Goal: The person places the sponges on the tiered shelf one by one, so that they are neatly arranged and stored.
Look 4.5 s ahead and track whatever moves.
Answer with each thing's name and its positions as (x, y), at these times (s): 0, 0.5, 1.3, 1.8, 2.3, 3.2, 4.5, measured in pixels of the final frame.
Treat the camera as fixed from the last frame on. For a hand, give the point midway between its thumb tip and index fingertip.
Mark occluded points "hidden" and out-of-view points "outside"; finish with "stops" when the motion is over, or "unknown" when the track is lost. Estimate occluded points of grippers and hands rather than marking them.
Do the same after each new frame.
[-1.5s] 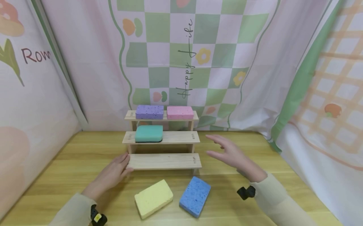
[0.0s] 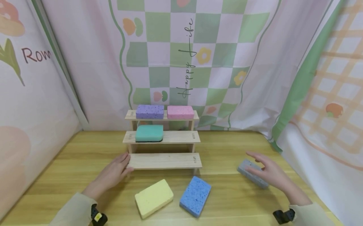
gray sponge: (254, 173) (253, 173) (253, 172) (254, 173) (250, 171) (232, 151) (197, 135)
right hand: (253, 160) (259, 170) (262, 175) (262, 175) (260, 172) (241, 153) (207, 137)

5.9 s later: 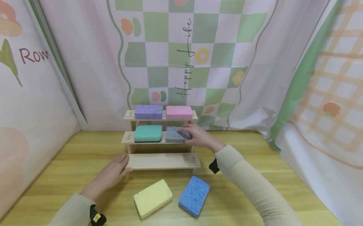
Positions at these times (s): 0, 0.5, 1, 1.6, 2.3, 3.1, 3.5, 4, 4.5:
right hand: (189, 136) (189, 135) (189, 135) (193, 131) (203, 141) (205, 171) (206, 183) (205, 193) (206, 195)

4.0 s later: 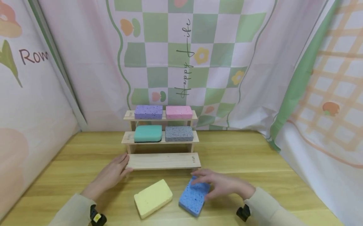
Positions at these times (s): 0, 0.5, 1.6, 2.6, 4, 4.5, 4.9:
blue sponge: (195, 196) (194, 196) (195, 198) (177, 183) (149, 160) stops
right hand: (205, 192) (206, 194) (208, 195) (191, 180) (161, 161) stops

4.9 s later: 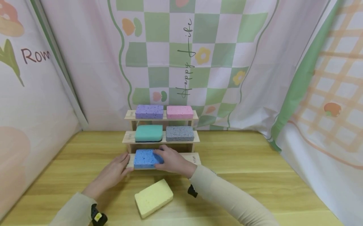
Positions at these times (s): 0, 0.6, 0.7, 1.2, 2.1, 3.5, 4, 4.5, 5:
yellow sponge: (154, 198) (154, 198) (154, 198) (154, 198) (154, 198) (155, 198) (159, 193) (167, 181) (176, 171)
right hand: (161, 159) (164, 158) (164, 158) (168, 166) (169, 189) (170, 195) (175, 190) (183, 179) (191, 171)

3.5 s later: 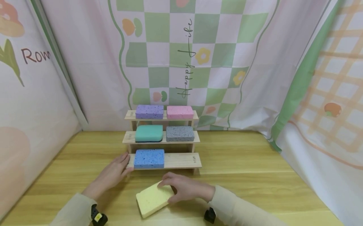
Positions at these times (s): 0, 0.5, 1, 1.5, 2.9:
yellow sponge: (155, 198) (159, 193) (167, 181) (176, 171) hidden
right hand: (170, 195) (175, 190) (184, 179) (192, 171) unknown

